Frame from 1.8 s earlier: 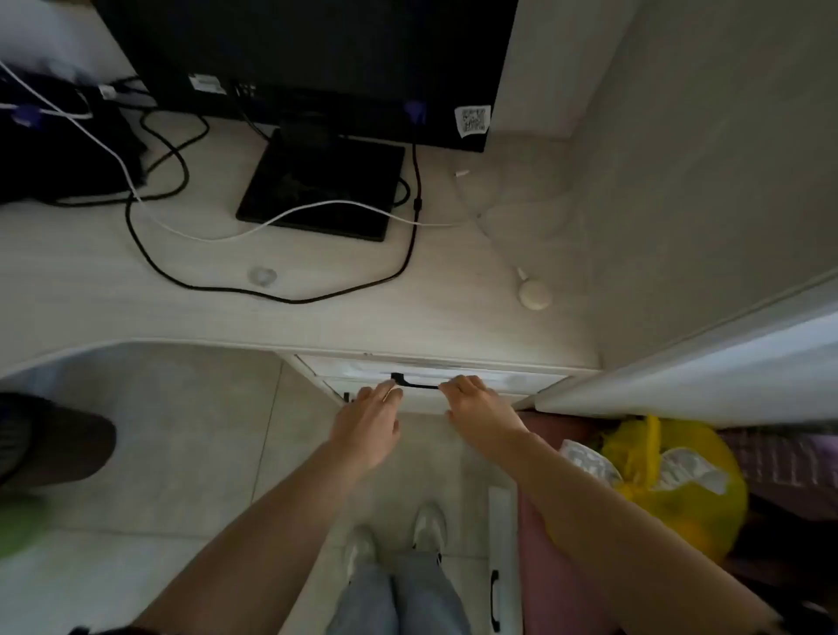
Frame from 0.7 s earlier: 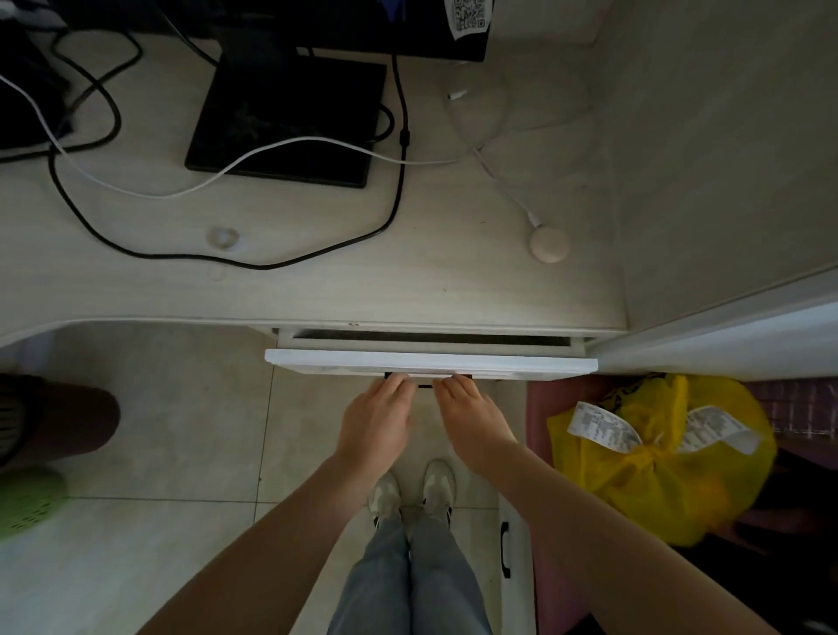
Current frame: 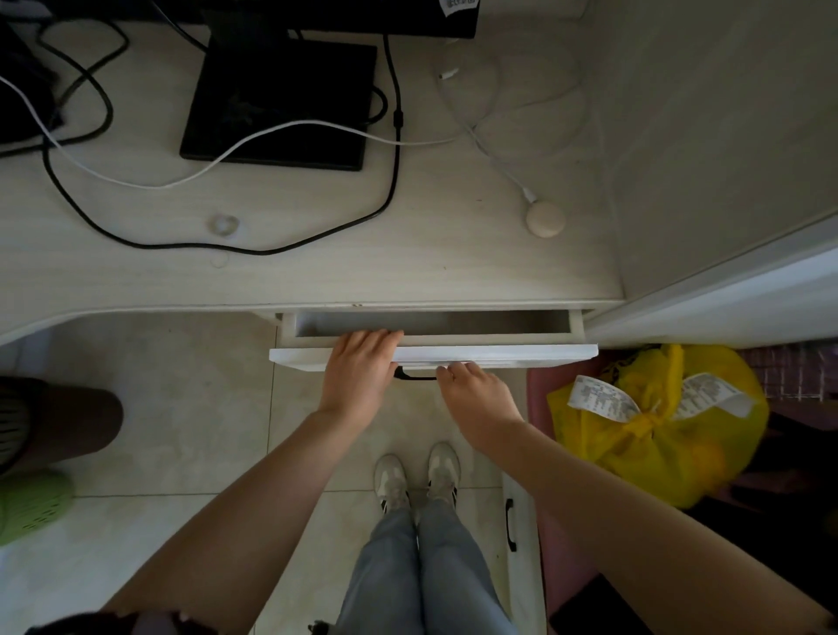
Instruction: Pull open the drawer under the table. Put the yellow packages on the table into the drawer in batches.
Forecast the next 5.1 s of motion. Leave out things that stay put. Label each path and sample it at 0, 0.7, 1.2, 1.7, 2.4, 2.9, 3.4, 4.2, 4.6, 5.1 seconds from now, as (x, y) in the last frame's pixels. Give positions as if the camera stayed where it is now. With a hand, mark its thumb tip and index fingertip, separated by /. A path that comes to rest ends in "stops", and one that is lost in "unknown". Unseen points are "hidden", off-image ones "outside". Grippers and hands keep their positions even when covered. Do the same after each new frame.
white drawer with black handle: (433, 340) (432, 365) (435, 406) (435, 423) (436, 420) (435, 425) (404, 442) hidden hidden hidden
left hand: (388, 374)/(394, 340) (386, 423)/(393, 387) (377, 494)/(391, 456) (379, 546)/(393, 499) (370, 553)/(395, 509) (387, 507)/(390, 470) (157, 474)/(159, 443) outside outside outside
right hand: (465, 400)/(447, 370) (494, 411)/(468, 370) (509, 491)/(475, 445) (507, 517)/(473, 478) (491, 505)/(475, 482) (476, 503)/(465, 470) (241, 433)/(237, 408) outside outside outside

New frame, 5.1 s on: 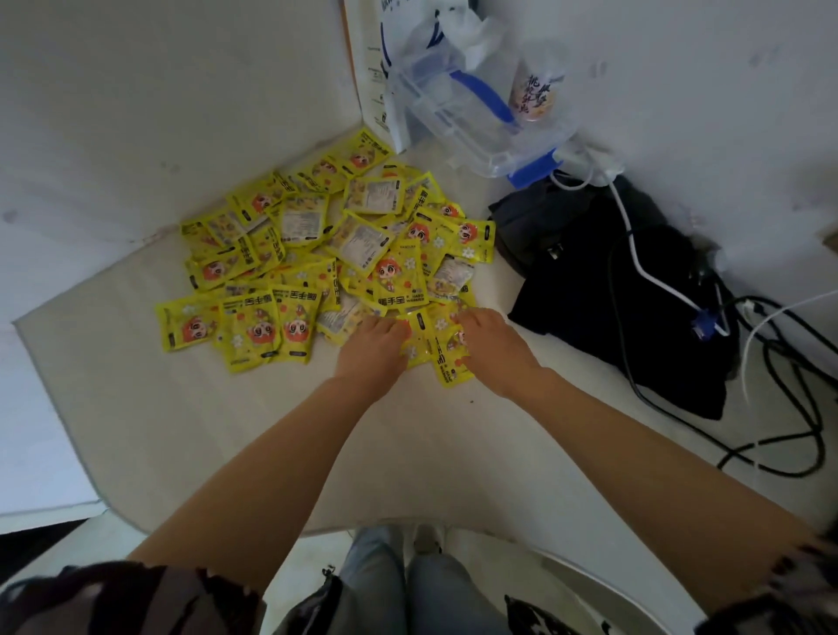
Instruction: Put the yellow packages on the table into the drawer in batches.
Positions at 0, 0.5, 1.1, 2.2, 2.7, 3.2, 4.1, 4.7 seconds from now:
bunch of yellow snack packets: (403, 338) (400, 344) (400, 353) (238, 334) (247, 325) (249, 328) (238, 368) (350, 442)
bunch of yellow snack packets: (457, 348) (453, 349) (457, 360) (399, 271) (402, 282) (413, 308) (423, 322) (472, 439)
left hand: (406, 350)/(404, 328) (405, 340)/(401, 316) (393, 365)/(393, 342) (260, 330)/(225, 327) (270, 322)/(240, 315) (267, 329)/(237, 318) (254, 364)/(227, 358) (369, 446)/(328, 407)
right hand: (462, 360)/(458, 313) (461, 364)/(459, 312) (460, 363)/(465, 339) (380, 269)/(404, 273) (389, 281)/(409, 284) (399, 310)/(411, 302) (411, 320)/(428, 320) (463, 434)/(488, 426)

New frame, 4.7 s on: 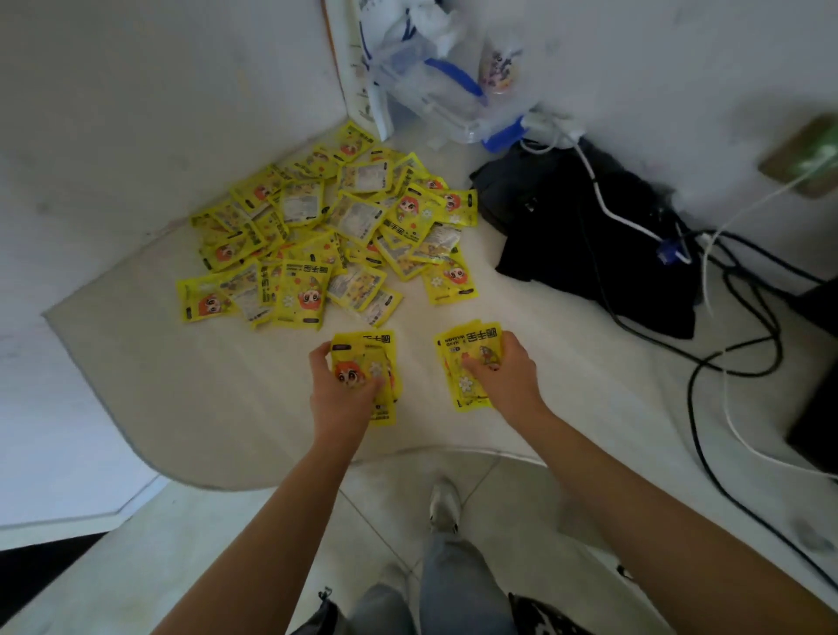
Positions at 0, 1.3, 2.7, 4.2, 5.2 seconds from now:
bunch of yellow snack packets: (364, 376) outside outside outside hidden
bunch of yellow snack packets: (471, 363) outside outside outside hidden
left hand: (381, 374)/(341, 344) outside outside/(789, 628) outside/(432, 608) (296, 341)/(290, 332)
right hand: (463, 356)/(485, 350) outside outside outside/(544, 630) (379, 313)/(383, 299)

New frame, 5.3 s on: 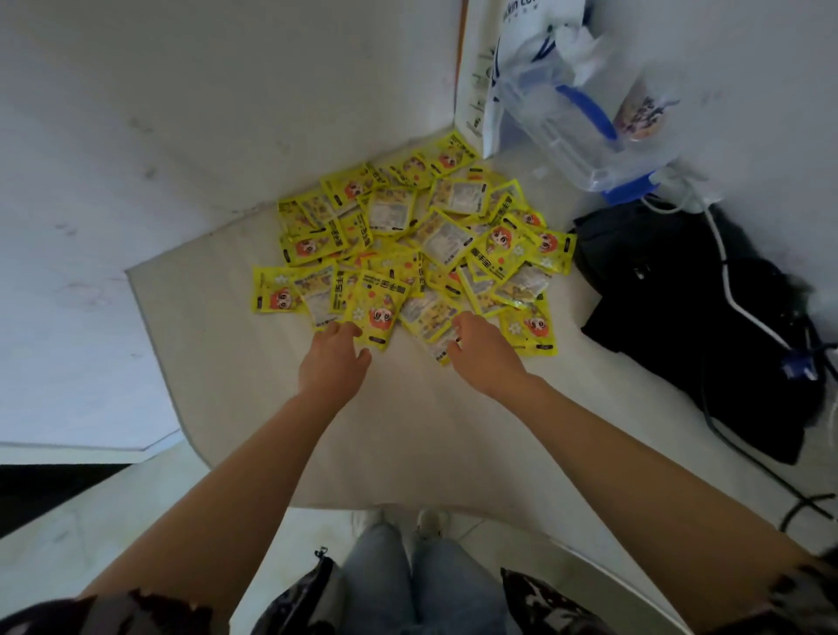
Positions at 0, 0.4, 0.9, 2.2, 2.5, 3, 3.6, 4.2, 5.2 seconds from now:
bunch of yellow snack packets: (376, 309) (374, 307) (367, 311) (314, 299) (311, 300) (296, 307) (291, 288) (288, 293) (307, 357)
bunch of yellow snack packets: (429, 318) (426, 318) (425, 317) (429, 335) (425, 338) (412, 336) (352, 303) (339, 297) (411, 342)
left hand: (364, 348)/(356, 332) (382, 305)/(351, 277) (386, 321)/(360, 274) (337, 301)/(305, 299) (333, 306)/(299, 301) (310, 311)/(277, 297) (286, 295)/(279, 277) (281, 297)/(274, 280) (322, 363)/(300, 343)
right hand: (450, 338)/(457, 323) (424, 306)/(448, 291) (422, 320)/(452, 290) (441, 339)/(455, 322) (433, 340)/(446, 319) (422, 341)/(423, 312) (365, 301)/(364, 283) (359, 289)/(359, 260) (413, 347)/(428, 329)

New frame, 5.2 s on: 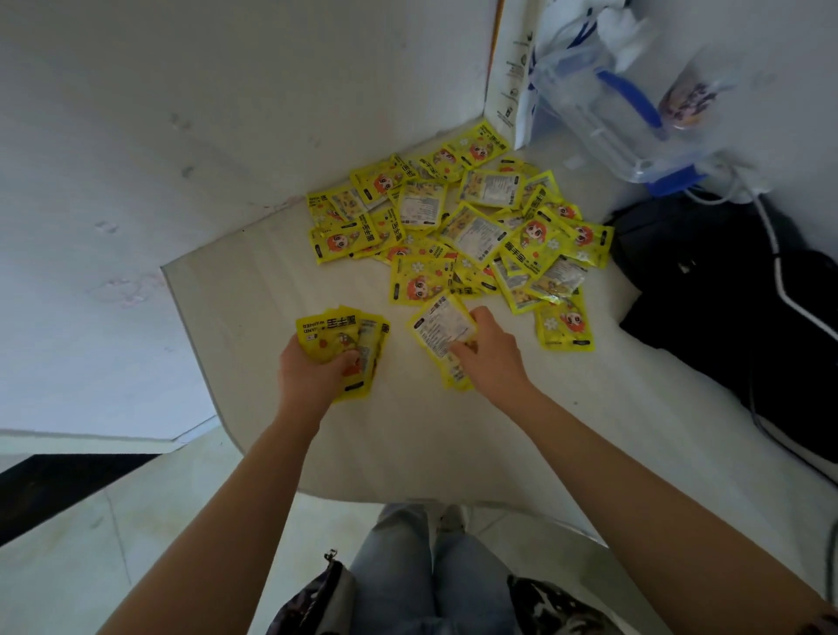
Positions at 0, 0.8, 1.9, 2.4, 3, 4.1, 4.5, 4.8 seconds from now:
bunch of yellow snack packets: (343, 351) (449, 550) outside outside outside outside outside hidden
bunch of yellow snack packets: (446, 335) (560, 622) outside outside outside outside outside hidden
left hand: (359, 357)/(337, 337) (461, 575)/(452, 535) outside outside outside outside outside (438, 619)/(439, 583)
right hand: (450, 341)/(464, 322) outside/(589, 629) outside outside outside outside outside outside/(536, 597)

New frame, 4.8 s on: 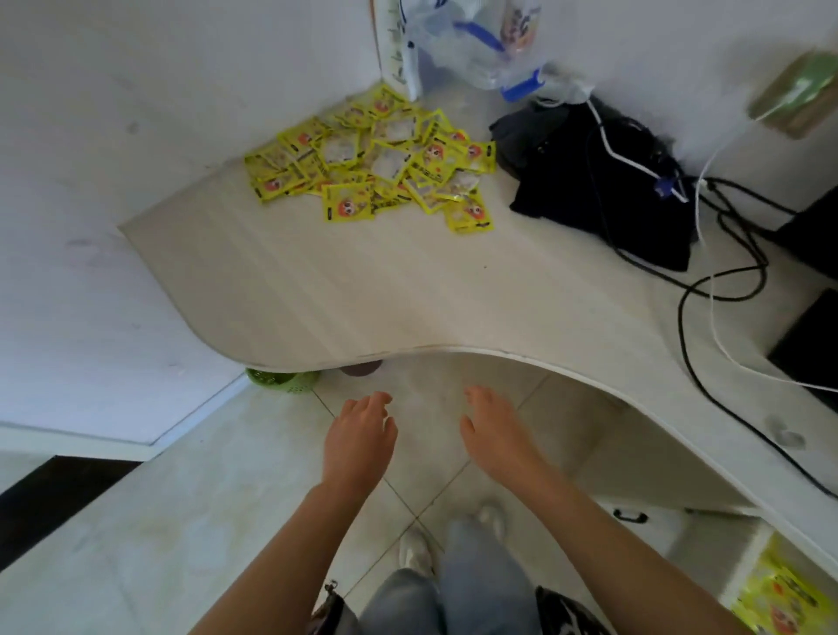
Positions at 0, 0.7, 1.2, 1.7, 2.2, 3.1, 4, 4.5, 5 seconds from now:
bunch of yellow snack packets: (347, 202) (347, 202) (351, 197) (354, 210) (359, 231) (359, 176) (381, 172) (356, 146) (345, 158)
bunch of yellow snack packets: (467, 212) (467, 212) (464, 207) (468, 224) (470, 237) (447, 167) (441, 177) (435, 158) (414, 167)
left hand: (390, 412)/(389, 392) (373, 270)/(370, 261) (356, 201)/(353, 183) (357, 207)/(354, 177) (364, 229)/(351, 210) (370, 166)/(365, 146) (386, 166)/(393, 144) (368, 140)/(356, 128) (351, 142)/(333, 144)
right hand: (466, 414)/(468, 390) (441, 242)/(439, 233) (447, 206)/(468, 196) (456, 209)/(482, 192) (458, 234)/(490, 219) (445, 158)/(448, 152) (450, 159)/(436, 147) (434, 156)/(439, 145) (413, 163)/(421, 149)

